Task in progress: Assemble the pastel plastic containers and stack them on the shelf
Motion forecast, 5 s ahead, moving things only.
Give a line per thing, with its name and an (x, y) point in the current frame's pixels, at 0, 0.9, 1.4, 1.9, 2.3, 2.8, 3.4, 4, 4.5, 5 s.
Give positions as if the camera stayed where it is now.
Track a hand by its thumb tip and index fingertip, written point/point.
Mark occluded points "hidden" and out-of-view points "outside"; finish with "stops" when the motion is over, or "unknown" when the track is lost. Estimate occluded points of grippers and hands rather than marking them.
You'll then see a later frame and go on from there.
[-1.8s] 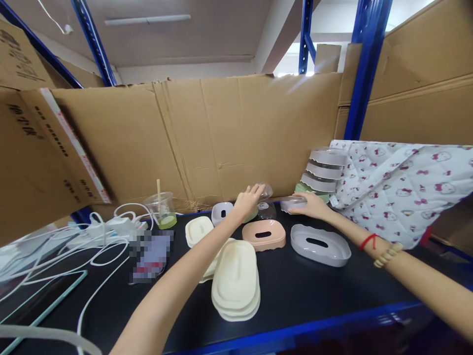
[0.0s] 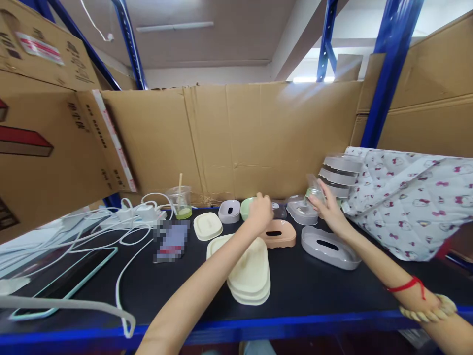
green slotted tray: (248, 208) (248, 208) (248, 208) (248, 208) (248, 208) (233, 212) (199, 206) (222, 196) (206, 215) (206, 213)
cream container base: (208, 226) (227, 202) (229, 206) (227, 212) (226, 210) (219, 208) (221, 204) (220, 209) (218, 205) (236, 212)
clear lid with sticker: (315, 188) (225, 201) (229, 205) (266, 195) (268, 199) (272, 205) stops
left hand: (264, 206)/(265, 201) (216, 197)/(223, 196) (221, 196)/(224, 197) (214, 204)/(219, 200) (214, 207)/(220, 204) (208, 207)/(213, 205) (213, 195)/(218, 197) (208, 201)/(211, 199) (221, 196)/(221, 195) (229, 198)/(226, 196)
right hand: (307, 194)/(313, 178) (222, 228)/(220, 200) (223, 225)/(234, 189) (254, 204)/(265, 188) (257, 214)/(256, 203) (246, 216)/(248, 219) (230, 212)/(230, 201) (253, 191)/(248, 193) (238, 199)/(240, 192) (239, 193)/(242, 191)

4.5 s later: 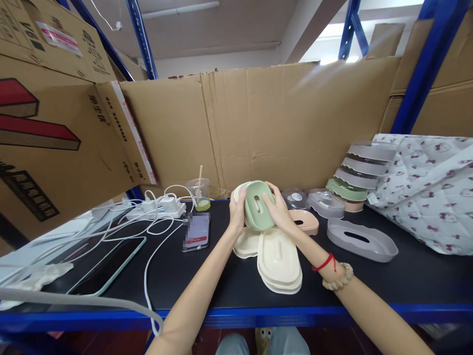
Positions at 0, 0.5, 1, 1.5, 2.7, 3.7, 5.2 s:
green slotted tray: (259, 205) (269, 202) (264, 201) (255, 200) (260, 206) (337, 175) (326, 194)
cream container base: (241, 197) (261, 204) (259, 205) hidden (260, 215) (315, 186) hidden
clear lid with sticker: (296, 197) (296, 197) (296, 197) (277, 182) (261, 198) (319, 171) (321, 193)
left hand: (246, 187)/(244, 187) (254, 190)/(250, 187) (253, 194)/(250, 194) (247, 192)/(241, 189) (247, 187)/(249, 193) (279, 172)/(300, 178) (328, 214)/(333, 208)
right hand: (262, 191)/(262, 183) (267, 184)/(267, 183) (270, 182)/(267, 183) (269, 190)/(272, 181) (263, 224)/(251, 197) (320, 179)/(325, 167) (355, 147)/(359, 142)

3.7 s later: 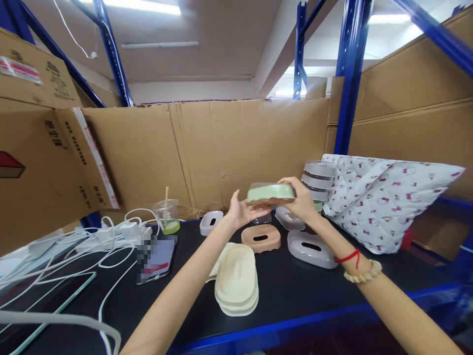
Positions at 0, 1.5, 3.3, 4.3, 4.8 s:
green slotted tray: (271, 194) (284, 210) (285, 216) stops
clear lid with sticker: (271, 189) (284, 207) hidden hidden (280, 210)
grey lidded container: (319, 169) (316, 168) (277, 196) (247, 210) (277, 185)
left hand: (241, 190)/(261, 195) (291, 227)/(296, 220) (275, 189)/(273, 193) (247, 192)/(241, 192) (229, 196)/(229, 197)
right hand: (270, 196)/(276, 186) (307, 166)/(311, 161) (275, 208)/(275, 190) (244, 201)/(254, 193) (273, 183)/(281, 181)

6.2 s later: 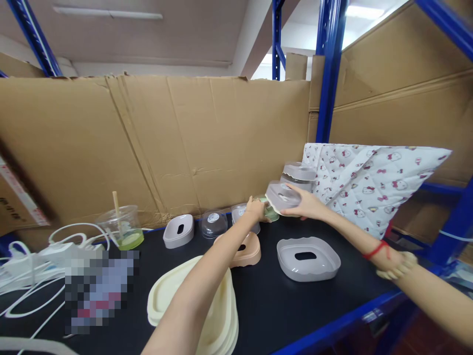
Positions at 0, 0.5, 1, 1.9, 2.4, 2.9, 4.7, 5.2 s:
grey lidded container: (283, 196) (307, 219) (300, 225) (300, 225) (310, 223) hidden (268, 185) (269, 199)
left hand: (275, 222)/(268, 211) (273, 217)/(269, 211) (256, 210)/(251, 205) (253, 210)/(251, 206) (263, 215)/(271, 207) (256, 197)/(252, 188) (267, 177)/(261, 184) (262, 185)/(257, 185)
right hand: (280, 212)/(281, 184) (324, 235)/(301, 212) (255, 213)/(258, 198) (253, 211)/(259, 203) (306, 231)/(290, 208) unknown

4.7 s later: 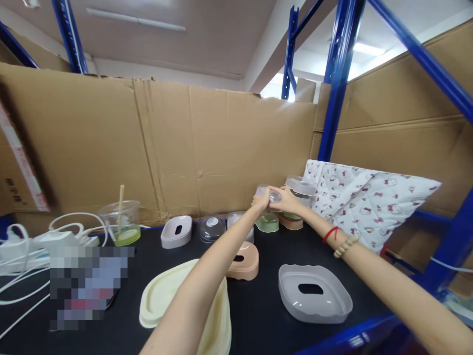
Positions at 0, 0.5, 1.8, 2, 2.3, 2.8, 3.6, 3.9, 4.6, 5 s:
grey lidded container: (270, 196) (269, 210) stops
grey lidded container: (301, 186) (301, 186) (281, 185) (269, 198) (265, 198) (271, 198) stops
pink slotted tray: (239, 259) (239, 259) (239, 259) (239, 259) (239, 259) (230, 253) (197, 236) (192, 234) (174, 235) (188, 243)
cream container base: (208, 319) (208, 319) (208, 319) (208, 319) (208, 319) (199, 267) (191, 252) (190, 249) (178, 250) (192, 262)
stack of cream container bases: (211, 332) (211, 332) (211, 332) (211, 332) (207, 337) (195, 282) (186, 281) stops
clear lid with sticker: (212, 227) (212, 227) (212, 227) (212, 227) (212, 227) (212, 227) hidden hidden (257, 214) (238, 211)
left hand: (270, 188)/(263, 195) (264, 195)/(259, 195) (201, 249)/(210, 246) (204, 253)/(214, 251) (226, 299)/(236, 274) (195, 247)/(185, 242) (177, 218)/(191, 228) (186, 229)/(183, 222) (164, 225)/(172, 214) (180, 230)/(190, 224)
right hand: (266, 208)/(265, 189) (336, 319)/(287, 245) (271, 193)/(279, 180) (257, 204)/(266, 192) (243, 209)/(246, 194) (224, 239)/(230, 216) (192, 251)/(207, 208) (193, 235)/(208, 207) (250, 224)/(245, 207) (229, 214)/(231, 210)

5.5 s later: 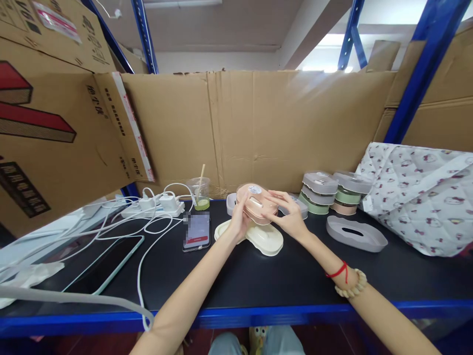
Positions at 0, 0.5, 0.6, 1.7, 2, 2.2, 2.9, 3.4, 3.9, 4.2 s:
grey lidded container: (297, 206) (297, 206) (297, 206) (293, 205) (303, 228) (308, 240) stops
pink slotted tray: (255, 203) (257, 200) (257, 200) (307, 186) (300, 197) (298, 203) stops
stack of cream container bases: (265, 239) (265, 239) (265, 239) (265, 239) (265, 239) (265, 239) (260, 229) (273, 200) (272, 235) (272, 235)
cream container base: (225, 232) (225, 232) (225, 232) (225, 232) (225, 232) (225, 232) (231, 232) (237, 215) (241, 208) (250, 211)
clear lid with sticker: (256, 197) (256, 195) (256, 195) (303, 182) (297, 191) (296, 199) stops
left hand: (249, 190)/(253, 192) (247, 195)/(252, 193) (248, 196)/(252, 194) (303, 224)/(307, 210) (307, 243)/(312, 231) (313, 257)/(319, 243) (231, 228)/(234, 226) (230, 207)/(228, 204) (233, 205)/(234, 205) (244, 207)/(246, 205)
right hand: (261, 213)/(259, 198) (260, 216)/(258, 202) (260, 216)/(260, 203) (303, 185)/(313, 180) (301, 187)/(305, 187) (296, 197)/(302, 198) (261, 252)/(256, 221) (268, 212)/(274, 203) (314, 222)/(311, 208) (325, 209)/(321, 199)

